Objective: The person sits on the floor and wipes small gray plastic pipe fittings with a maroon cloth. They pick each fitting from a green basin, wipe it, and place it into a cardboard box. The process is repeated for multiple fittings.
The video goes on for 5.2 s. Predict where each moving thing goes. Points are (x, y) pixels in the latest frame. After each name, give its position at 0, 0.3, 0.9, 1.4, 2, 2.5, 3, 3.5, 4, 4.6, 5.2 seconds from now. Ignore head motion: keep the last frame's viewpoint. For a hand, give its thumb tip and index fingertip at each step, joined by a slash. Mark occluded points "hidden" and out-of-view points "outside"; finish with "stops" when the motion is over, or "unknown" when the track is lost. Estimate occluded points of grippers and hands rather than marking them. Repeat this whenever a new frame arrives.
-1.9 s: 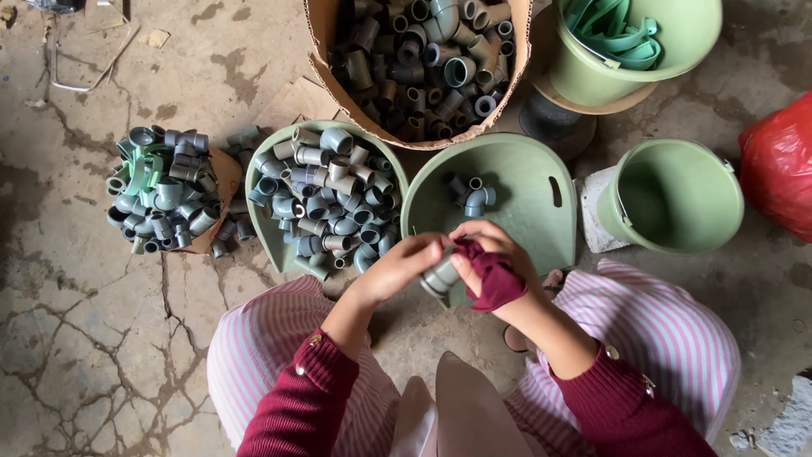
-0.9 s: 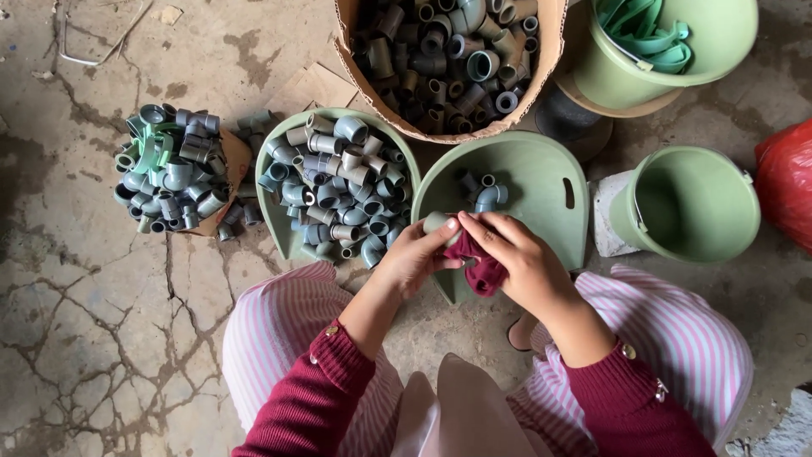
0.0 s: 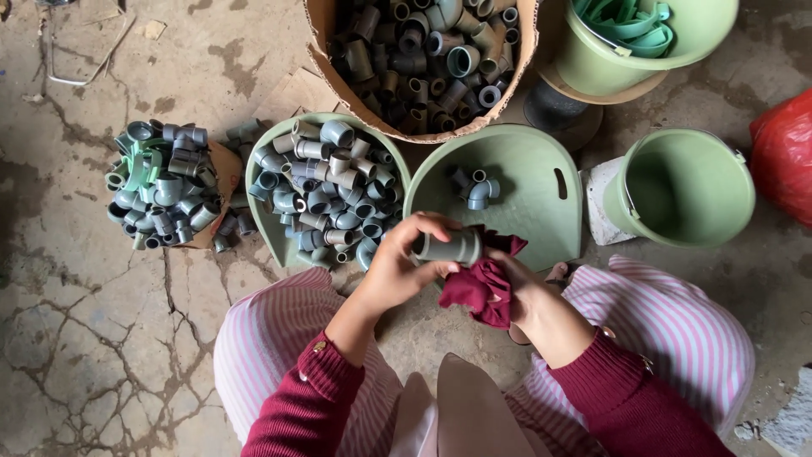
maroon cloth: (482, 287) (476, 246) (468, 268) (539, 202) (528, 188) (509, 196) (524, 240) (501, 266) (497, 239) (478, 201) (450, 297)
gray straight pipe fitting: (448, 246) (430, 220) (453, 257) (466, 178) (481, 196) stops
large blue-gray elbow fitting: (464, 61) (464, 61) (464, 61) (464, 61) (464, 61) (464, 61) (475, 43) (447, 211) (439, 245) (450, 218) (432, 250)
left hand: (460, 269)/(446, 240) (451, 239)/(419, 214) (457, 234)/(450, 264) (467, 181)/(456, 176) (445, 164)/(446, 167) (491, 102)/(477, 79) (474, 55)/(481, 49) (428, 222)/(421, 224) (424, 251)/(416, 253) (423, 213)/(421, 194) (427, 253)/(422, 217)
right hand: (460, 249)/(450, 258) (463, 215)/(464, 220) (472, 265)/(482, 259) (551, 212)/(553, 196) (537, 198)/(538, 182) (524, 215)/(524, 190) (537, 241)/(551, 220) (506, 265)/(527, 255) (499, 236)/(502, 230) (460, 200)/(463, 184) (426, 264)/(438, 227)

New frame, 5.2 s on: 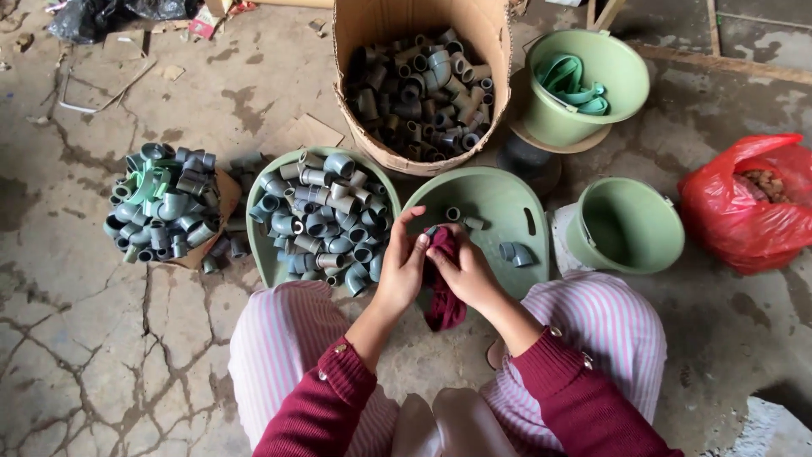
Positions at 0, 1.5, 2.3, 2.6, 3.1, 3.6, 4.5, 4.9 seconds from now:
maroon cloth: (443, 279) (448, 291) (465, 244) (480, 242) (454, 242) (466, 257) (470, 222) (470, 251)
large blue-gray elbow fitting: (430, 236) (443, 259) (456, 219) (449, 227) (435, 248) (441, 238) (432, 247) (445, 250)
left hand: (426, 238)/(424, 207) (432, 219)/(445, 198) (450, 232)/(446, 212) (429, 223)/(441, 218) (443, 229)/(449, 234) (464, 268)/(440, 222) (432, 245)/(444, 242) (451, 267)/(446, 247)
right hand: (425, 248)/(434, 222) (468, 211)/(458, 214) (469, 221)/(468, 212) (509, 202)/(495, 203) (443, 228)/(442, 213) (451, 203)/(446, 210) (465, 255)/(466, 221) (482, 248)/(472, 230)

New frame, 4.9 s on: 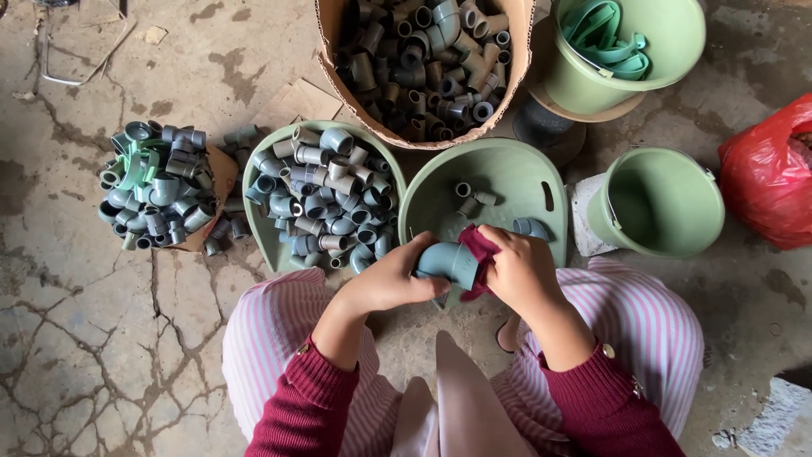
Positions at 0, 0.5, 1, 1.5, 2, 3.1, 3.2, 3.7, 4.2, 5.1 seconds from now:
maroon cloth: (477, 258) (459, 284) (474, 266) (493, 272) (456, 238) (477, 278) (489, 257) (507, 240) (472, 221) (471, 247)
large blue-gray elbow fitting: (448, 263) (420, 215) (438, 236) (456, 269) (431, 215) (456, 233) (460, 227) (448, 215) (435, 239) (424, 240)
left hand: (453, 290)/(450, 258) (411, 236)/(408, 204) (448, 267)/(426, 222) (441, 254)/(466, 289) (421, 210)/(463, 245) (432, 292)/(426, 189) (430, 265)/(430, 193) (444, 243)/(421, 210) (456, 263)/(438, 228) (435, 266)/(418, 223)
right hand: (491, 254)/(480, 234) (479, 220)/(449, 229) (434, 266)/(469, 220) (474, 286)/(490, 265) (459, 242)/(459, 207) (498, 240)/(496, 221) (501, 240)/(500, 219) (519, 235)/(518, 235) (465, 215)/(471, 207) (452, 258)/(464, 227)

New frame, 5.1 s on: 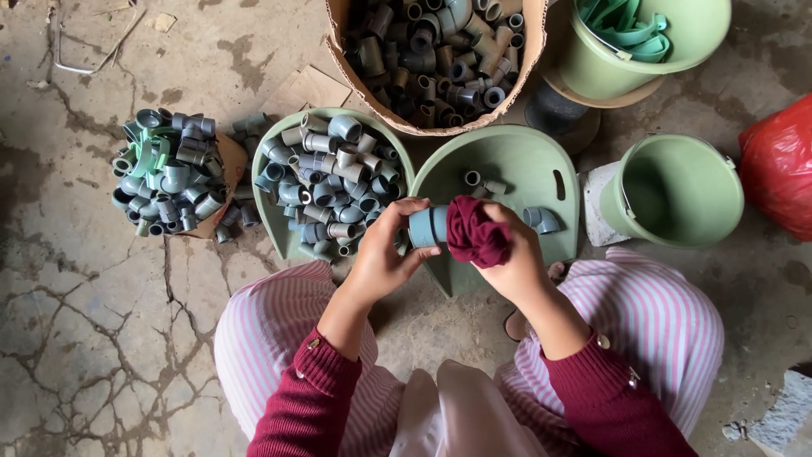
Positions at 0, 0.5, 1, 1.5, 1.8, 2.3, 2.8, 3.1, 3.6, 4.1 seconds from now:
maroon cloth: (477, 234) (473, 253) (489, 229) (517, 219) (458, 250) (470, 230) (458, 229) (481, 246) (481, 246) (539, 241)
large blue-gray elbow fitting: (430, 226) (439, 233) (453, 246) (454, 234) (437, 226) (442, 237) (431, 221) (459, 254) (460, 229) (458, 212)
left hand: (440, 251)/(423, 208) (454, 261)/(444, 210) (456, 267)/(450, 211) (452, 258)/(434, 208) (456, 246)/(443, 201) (455, 249)/(440, 210) (442, 234)/(428, 231) (462, 271)/(450, 263) (457, 228)/(454, 224) (443, 220)/(446, 224)
right hand: (458, 244)/(470, 213) (460, 239)/(468, 236) (467, 233)/(475, 230) (494, 220)/(490, 211) (443, 252)/(448, 228) (451, 234)/(451, 212) (438, 249)/(456, 209) (468, 213)/(465, 210) (486, 225)/(480, 240) (528, 226)/(567, 234)

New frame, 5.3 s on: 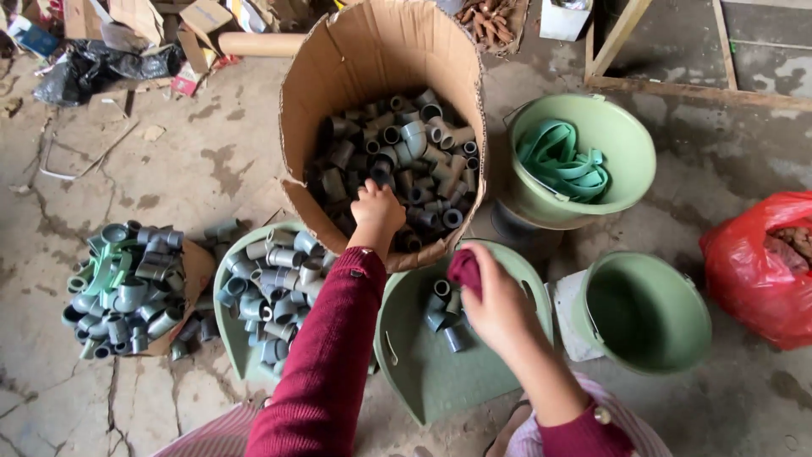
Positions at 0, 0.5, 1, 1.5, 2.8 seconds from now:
maroon cloth: (464, 270) (452, 260) (416, 330) (452, 382) (399, 371)
dark gray pipe coupling: (381, 174) (383, 161) (391, 328) (418, 379) (375, 349)
left hand: (405, 210)/(384, 193) (393, 177)/(394, 173) (392, 334)/(392, 317) (408, 412)/(399, 392) (343, 341)/(368, 341)
right hand: (467, 291)/(464, 250) (454, 283)/(459, 243) (418, 337)/(415, 308) (456, 366)/(463, 362) (406, 353)/(415, 319)

